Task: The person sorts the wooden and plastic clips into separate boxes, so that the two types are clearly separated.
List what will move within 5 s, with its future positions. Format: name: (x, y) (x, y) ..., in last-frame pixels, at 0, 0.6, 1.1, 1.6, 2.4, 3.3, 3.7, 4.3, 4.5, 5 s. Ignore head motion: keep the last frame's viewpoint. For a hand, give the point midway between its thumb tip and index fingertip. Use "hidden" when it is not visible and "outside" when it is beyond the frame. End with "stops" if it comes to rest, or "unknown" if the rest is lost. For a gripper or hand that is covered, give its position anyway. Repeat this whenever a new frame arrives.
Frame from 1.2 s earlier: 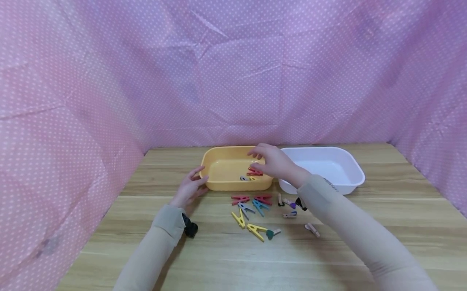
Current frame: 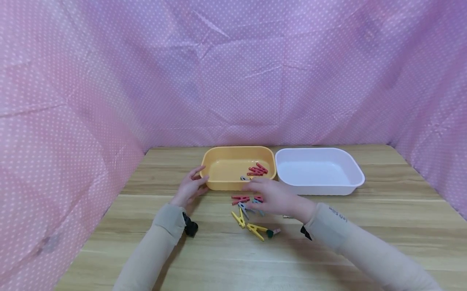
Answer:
yellow plastic clothespin: (256, 231) (256, 231) (256, 231) (256, 231) (254, 230) (253, 221) (254, 209) (261, 191) (259, 183) (261, 174)
right hand: (241, 202) (243, 221) (246, 228) (245, 235) (247, 236) (249, 225) (250, 213) (257, 193) (258, 187) (259, 176)

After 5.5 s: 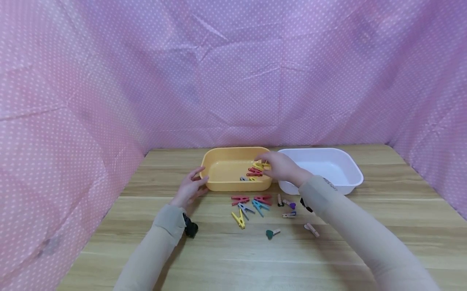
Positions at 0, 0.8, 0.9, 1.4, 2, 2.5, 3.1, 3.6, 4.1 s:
yellow plastic clothespin: (260, 166) (256, 161) (256, 161) (257, 177) stops
right hand: (257, 168) (253, 162) (253, 162) (254, 163) (257, 163) (257, 171) (252, 184) (250, 195) (251, 202)

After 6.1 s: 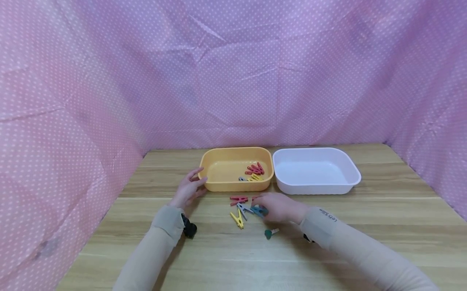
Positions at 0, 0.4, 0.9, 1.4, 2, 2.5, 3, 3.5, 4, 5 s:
blue plastic clothespin: (258, 210) (258, 210) (257, 203) (255, 195) (257, 184) (259, 179) (258, 169) (255, 163) (252, 161) (243, 175)
right hand: (255, 217) (255, 216) (255, 208) (254, 200) (258, 190) (260, 183) (259, 173) (254, 167) (250, 165) (249, 163)

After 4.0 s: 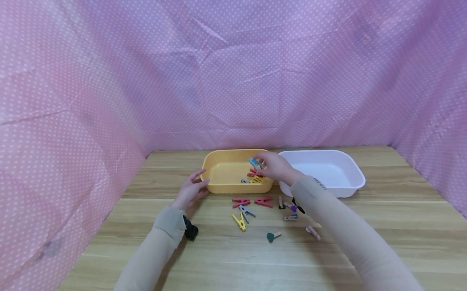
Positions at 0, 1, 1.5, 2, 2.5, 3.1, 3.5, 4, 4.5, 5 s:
blue plastic clothespin: (255, 163) (245, 177) stops
right hand: (253, 166) (251, 164) (255, 166) (254, 171) (255, 179) (255, 196) (257, 203) (259, 210) (258, 212) (256, 212)

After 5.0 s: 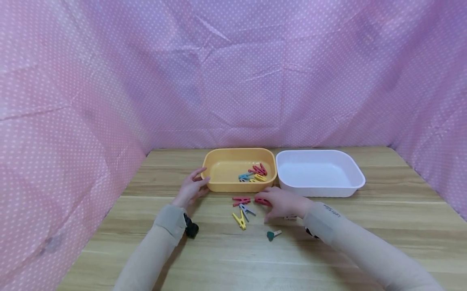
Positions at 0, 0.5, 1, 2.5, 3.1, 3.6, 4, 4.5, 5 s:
red plastic clothespin: (263, 202) (262, 205) (261, 209) (266, 203) (265, 195) (267, 186) (270, 179) (264, 169) (260, 161)
right hand: (256, 211) (256, 215) (255, 217) (259, 210) (258, 200) (260, 189) (261, 183) (257, 172) (253, 165)

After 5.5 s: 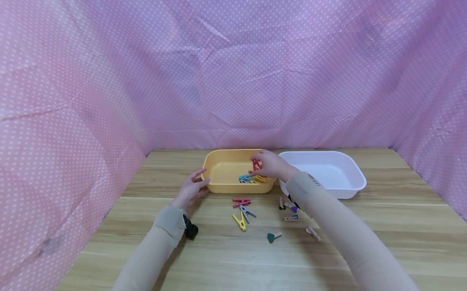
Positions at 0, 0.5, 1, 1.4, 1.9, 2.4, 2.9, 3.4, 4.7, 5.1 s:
red plastic clothespin: (256, 163) (239, 171) stops
gray plastic clothespin: (247, 213) (247, 213) (247, 213) (247, 213) (247, 213) (247, 213) (247, 213) (247, 213) (247, 211) (252, 204)
right hand: (250, 168) (250, 168) (249, 175) (247, 179) (243, 191) (243, 199) (243, 205) (244, 212) (246, 210) (250, 207)

